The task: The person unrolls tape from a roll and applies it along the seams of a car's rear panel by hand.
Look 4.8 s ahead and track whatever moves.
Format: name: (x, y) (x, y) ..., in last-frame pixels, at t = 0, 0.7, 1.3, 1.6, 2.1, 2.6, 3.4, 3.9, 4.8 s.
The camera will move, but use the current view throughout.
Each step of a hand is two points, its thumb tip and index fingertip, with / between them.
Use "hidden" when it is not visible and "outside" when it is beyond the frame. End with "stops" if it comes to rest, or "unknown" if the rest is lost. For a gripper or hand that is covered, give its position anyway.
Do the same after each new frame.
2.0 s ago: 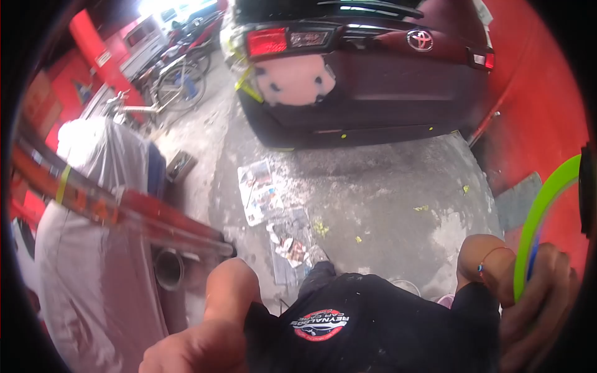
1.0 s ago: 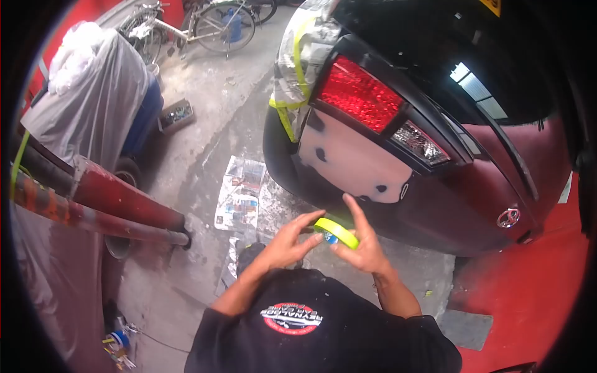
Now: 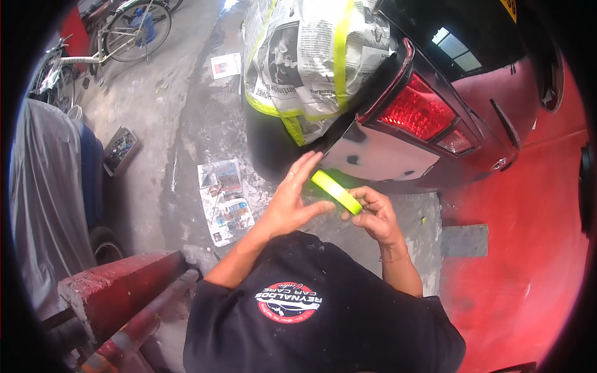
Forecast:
neon yellow masking tape roll: (337, 193) (334, 201) (328, 201) (328, 202) (325, 199) (310, 190) (325, 220) (332, 217) (339, 222)
left hand: (328, 196)/(321, 160) (321, 224)/(323, 200) (319, 200)/(331, 193) (317, 200)/(328, 195) (325, 203)/(334, 191) (318, 197)/(317, 176) (315, 218)/(314, 207) (318, 214)/(315, 210) (324, 218)/(332, 219)
right hand: (349, 216)/(342, 196) (335, 202)/(331, 190) (336, 188)/(334, 177) (326, 199)/(321, 192) (322, 215)/(312, 202) (323, 214)/(317, 194) (318, 239)/(323, 230) (321, 235)/(327, 227) (350, 215)/(346, 217)

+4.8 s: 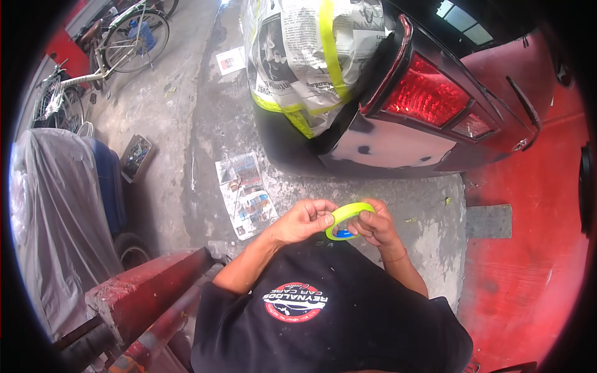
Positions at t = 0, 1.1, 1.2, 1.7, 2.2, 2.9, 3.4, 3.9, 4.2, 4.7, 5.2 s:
neon yellow masking tape roll: (349, 220) (348, 199) (353, 203) (348, 202) (345, 207) (350, 211) (348, 209) (351, 210) (350, 209) (343, 212) (351, 215)
left hand: (333, 218)/(343, 216) (336, 210)/(336, 190) (335, 211)/(333, 192) (337, 224)/(341, 205) (335, 222)/(343, 202) (338, 216)/(338, 213) (340, 206)/(344, 207) (331, 215)/(343, 210) (332, 215)/(343, 209) (332, 197)/(334, 204) (335, 209)/(344, 208)
right hand: (360, 213)/(356, 214) (356, 186)/(351, 179) (358, 188)/(354, 182) (361, 203)/(355, 188) (355, 196)/(345, 188) (355, 213)/(353, 200) (358, 202)/(355, 193) (358, 208)/(356, 197) (357, 205)/(354, 194) (348, 211)/(344, 197) (358, 206)/(352, 195)

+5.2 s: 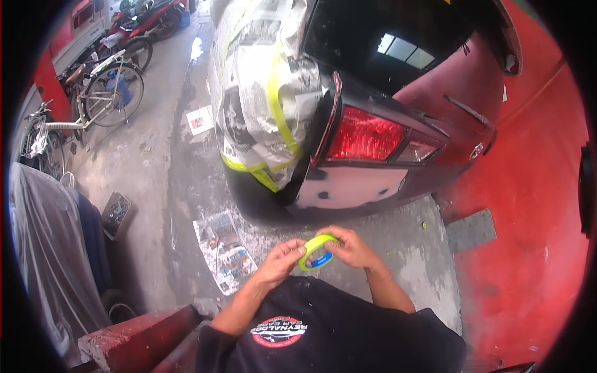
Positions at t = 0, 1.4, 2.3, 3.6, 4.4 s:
neon yellow masking tape roll: (318, 253) (308, 241) (306, 238) (302, 239) (310, 241)
left hand: (303, 249)/(311, 248) (300, 243)/(293, 219) (313, 244)/(299, 226) (284, 241)/(288, 218) (292, 243)/(292, 218)
right hand: (324, 244)/(316, 235) (319, 257)/(313, 240) (313, 243)/(307, 232) (311, 258)/(306, 239) (306, 259)/(302, 237)

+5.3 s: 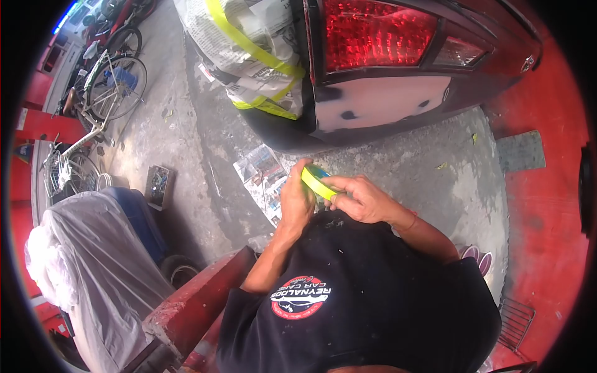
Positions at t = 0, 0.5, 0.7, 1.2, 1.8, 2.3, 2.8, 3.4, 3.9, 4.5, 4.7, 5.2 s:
neon yellow masking tape roll: (320, 183) (321, 181) (322, 182) (323, 185) (323, 187) (326, 185) (335, 186) (345, 188) (387, 190) (381, 189) (376, 184) (368, 174)
left hand: (311, 181)/(309, 160) (310, 178)/(305, 158) (309, 178)/(305, 159) (312, 181)/(308, 160) (305, 183)/(309, 160) (307, 180)/(313, 160) (315, 179)/(324, 159) (321, 180)/(333, 161) (353, 200)/(356, 181) (365, 202)/(367, 198) (362, 199)/(358, 192) (352, 183)/(353, 174)
right hand: (334, 199)/(320, 181) (332, 199)/(323, 185) (335, 198)/(321, 186) (338, 199)/(321, 189) (340, 202)/(319, 191) (337, 203)/(322, 188) (347, 203)/(333, 187) (355, 208)/(341, 193) (373, 214)/(385, 179) (374, 215)/(380, 180) (375, 204)/(382, 171) (366, 190)/(371, 158)

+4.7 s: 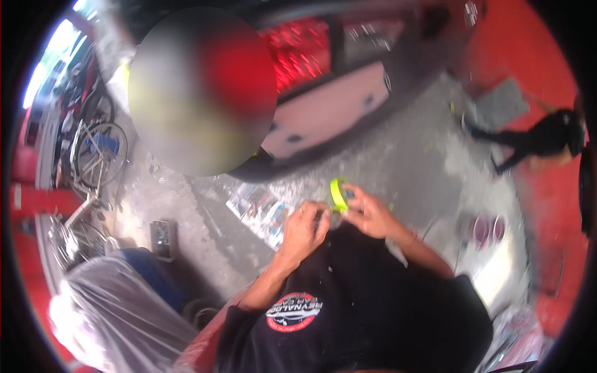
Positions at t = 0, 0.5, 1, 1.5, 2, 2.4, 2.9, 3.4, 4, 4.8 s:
neon yellow masking tape roll: (340, 196) (325, 190) (361, 230) (402, 205) (387, 155) (383, 154) (383, 152) (433, 98) (421, 79) (421, 78)
strip of neon yellow tape: hidden hidden hidden hidden hidden (366, 160) (356, 164) (344, 123) (319, 90) (319, 86)
left hand: (328, 215)/(321, 209) (312, 203)/(312, 194) (353, 231)/(356, 232) (383, 210)/(380, 207) (364, 162)/(361, 158) (354, 161)/(357, 160) (336, 165)/(340, 169) (264, 162)/(262, 166) (228, 130)/(222, 126) (226, 123)/(224, 123)
right hand: (343, 215)/(343, 182) (329, 205)/(325, 174) (362, 232)/(353, 216) (414, 212)/(397, 197) (404, 160)/(384, 152) (394, 161)/(380, 156) (379, 164)/(377, 159) (417, 95)/(423, 95) (398, 74)/(403, 68) (398, 72)/(402, 66)

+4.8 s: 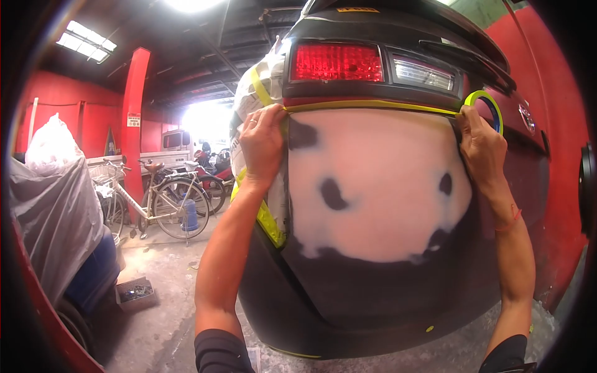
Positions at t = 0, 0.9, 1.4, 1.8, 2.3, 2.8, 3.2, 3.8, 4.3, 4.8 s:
neon yellow masking tape roll: (483, 115) (500, 152) (487, 120) (486, 117) (488, 117) (489, 115) (490, 116) (489, 117) (484, 113) (518, 114)
strip of neon yellow tape: (373, 104) (377, 125) (371, 108) (374, 107) (375, 106) (373, 103) (374, 104) (325, 106) (364, 107) (372, 104)
left hand: (280, 114)/(279, 106) (278, 112)/(274, 105) (280, 115)/(280, 107) (279, 117)/(279, 108) (279, 114)/(279, 106) (277, 114)/(278, 105) (280, 109)/(268, 83) (425, 108)/(424, 74) (435, 101)/(433, 98) (437, 102)/(437, 78)
right hand: (460, 115)/(462, 111) (476, 158)/(479, 150) (462, 120)/(467, 114) (458, 113)/(463, 112) (457, 117)/(463, 113) (453, 113)/(463, 116) (454, 113)/(463, 114) (455, 114)/(464, 111) (461, 122)/(460, 120) (485, 121)/(488, 121)

